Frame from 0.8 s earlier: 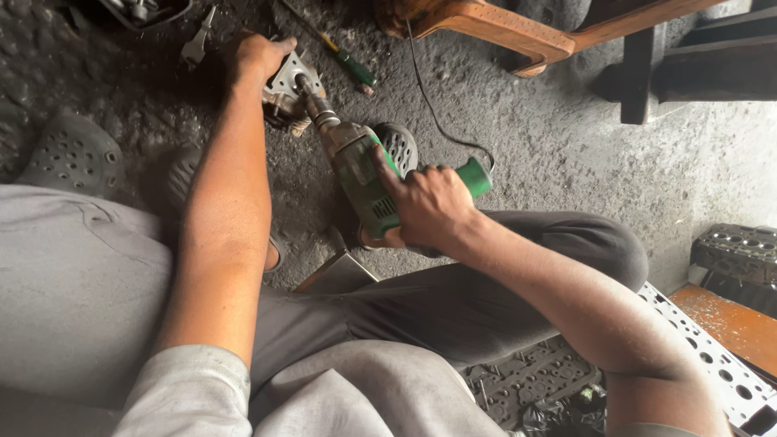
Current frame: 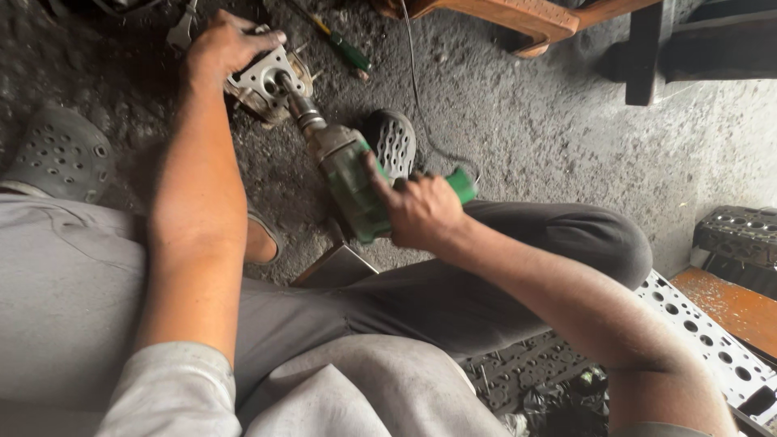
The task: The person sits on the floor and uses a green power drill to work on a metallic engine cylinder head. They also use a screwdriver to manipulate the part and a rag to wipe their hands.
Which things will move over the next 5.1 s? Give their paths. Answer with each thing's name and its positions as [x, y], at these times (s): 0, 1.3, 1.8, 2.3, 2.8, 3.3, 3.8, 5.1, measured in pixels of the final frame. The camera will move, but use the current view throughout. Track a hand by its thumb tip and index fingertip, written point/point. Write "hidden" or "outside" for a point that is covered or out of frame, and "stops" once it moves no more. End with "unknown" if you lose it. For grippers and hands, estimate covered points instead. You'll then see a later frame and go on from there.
green power drill: [354, 180] [375, 149] [416, 139] [366, 204] [363, 187] [359, 186] [345, 204] [379, 213]
metal engine cylinder head: [270, 83] [281, 71] [283, 102] [298, 105] [287, 104] [276, 98] [296, 106] [271, 132]
left hand: [287, 41]/[243, 21] [284, 19]/[251, 28] [297, 59]/[260, 53] [314, 75]/[271, 54] [299, 66]/[259, 58] [278, 57]/[258, 74] [316, 83]/[270, 55] [295, 137]/[329, 151]
right hand: [397, 226]/[373, 153] [404, 194]/[397, 123] [456, 200]/[443, 151] [406, 250]/[393, 168] [408, 231]/[392, 151] [407, 231]/[384, 156] [385, 251]/[366, 175] [417, 245]/[368, 196]

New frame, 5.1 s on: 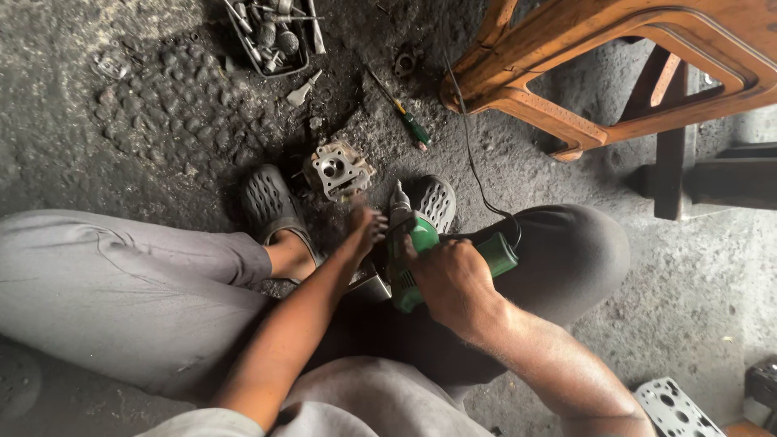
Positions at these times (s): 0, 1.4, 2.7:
green power drill: [415, 252] [379, 141] [431, 108]
left hand: [356, 185]/[379, 205] [312, 68]/[313, 79] [193, 67]/[153, 22]
right hand: [443, 289]/[409, 236] [443, 163]/[431, 134] [439, 137]/[437, 123]

